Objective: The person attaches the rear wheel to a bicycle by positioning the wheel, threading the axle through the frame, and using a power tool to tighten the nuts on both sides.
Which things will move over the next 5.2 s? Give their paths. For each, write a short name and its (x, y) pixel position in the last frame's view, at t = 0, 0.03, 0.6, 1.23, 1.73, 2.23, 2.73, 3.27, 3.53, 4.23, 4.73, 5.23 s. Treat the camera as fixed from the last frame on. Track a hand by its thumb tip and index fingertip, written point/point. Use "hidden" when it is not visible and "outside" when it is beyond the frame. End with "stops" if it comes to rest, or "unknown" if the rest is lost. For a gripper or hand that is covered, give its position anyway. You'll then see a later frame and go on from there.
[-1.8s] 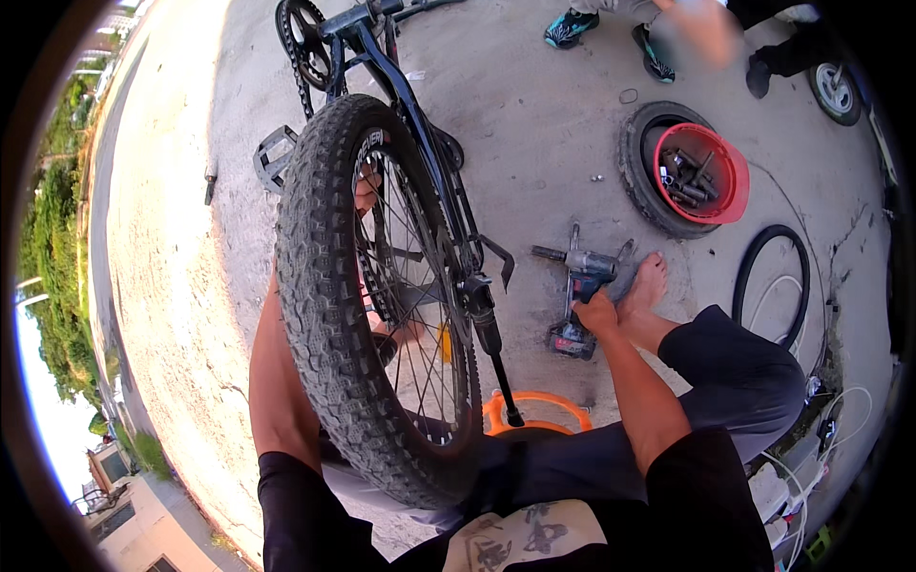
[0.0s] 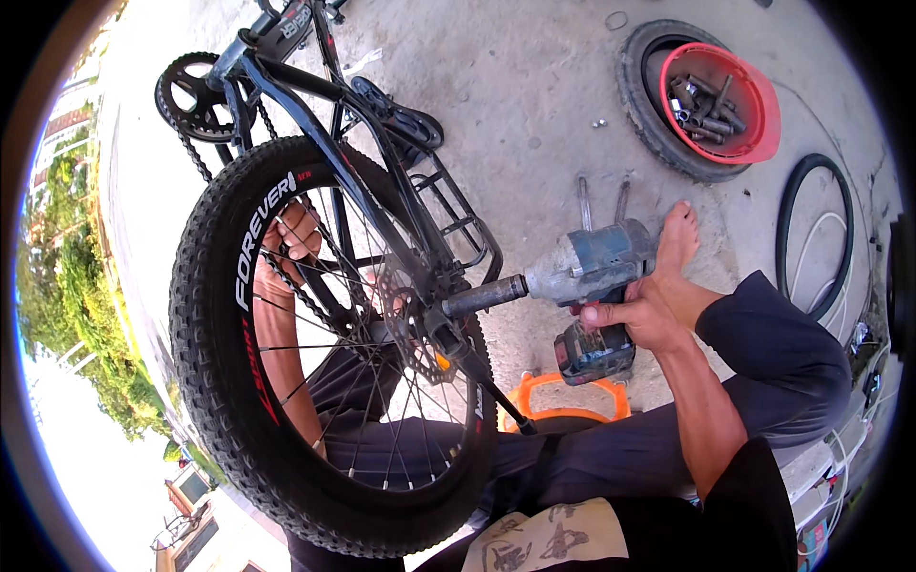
blue-grey cordless impact wrench: (593, 279) (592, 279) (586, 264) (585, 265) (585, 264) (594, 257) (612, 236) (644, 205) (644, 207) (611, 276) (555, 370) (555, 370)
rear bicycle wheel with fat black tire: (336, 343) (337, 343) (338, 341) (336, 342) (336, 342) (387, 323) (486, 255) (505, 235) (509, 210) (489, 250) (409, 316) (410, 294)
left hand: (271, 203)/(273, 222) (271, 203)/(274, 221) (277, 197)/(276, 221) (272, 202)/(275, 218) (274, 204)/(274, 217) (299, 183)/(304, 193) (321, 162)/(326, 160) (314, 146)/(328, 168) (289, 196)/(298, 190) (417, 413)/(480, 401) (303, 284)/(309, 248) (338, 219)/(338, 211)
right hand: (585, 316)/(582, 293) (584, 314)/(581, 293) (571, 307)/(566, 277) (571, 310)/(565, 287) (570, 307)/(563, 282) (578, 301)/(567, 269) (598, 284)/(586, 243) (633, 246)/(617, 211) (623, 216)/(617, 204) (623, 254)/(625, 243) (544, 435)/(573, 318) (477, 478)/(477, 433)

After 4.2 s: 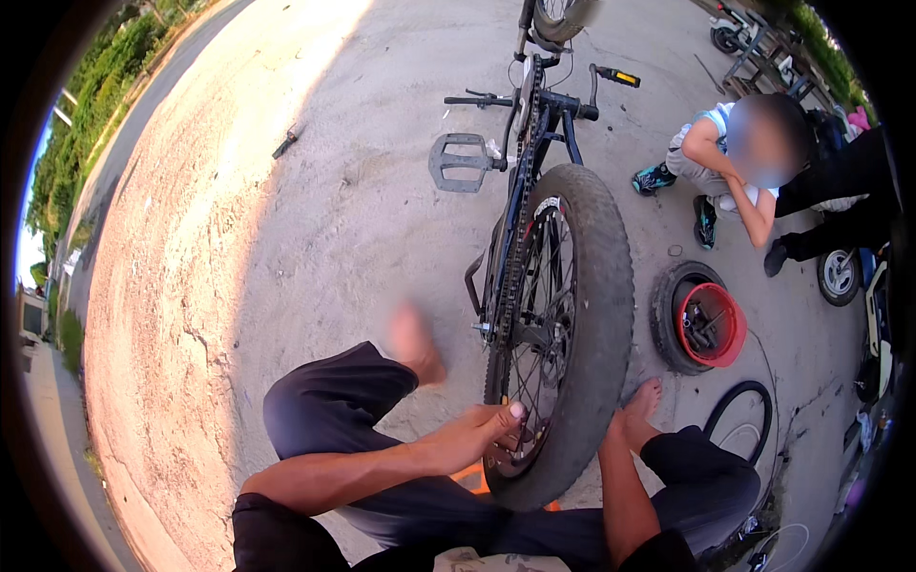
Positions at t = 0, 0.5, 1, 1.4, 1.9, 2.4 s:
blue-grey cordless impact wrench: (615, 392) (598, 417) stops
rear bicycle wheel with fat black tire: (558, 336) (549, 331) (532, 323) (539, 342) (542, 334) (551, 337)
left hand: (518, 403)/(527, 429) (511, 258)/(507, 243) (503, 244)/(498, 239) (483, 248)/(479, 247) (483, 333)/(477, 338) (488, 307)/(474, 296)
right hand: (596, 400)/(596, 396) (638, 418)/(652, 366) (498, 497)/(525, 449) (592, 383)/(641, 319) (512, 490)/(561, 423) (527, 484)/(594, 409)

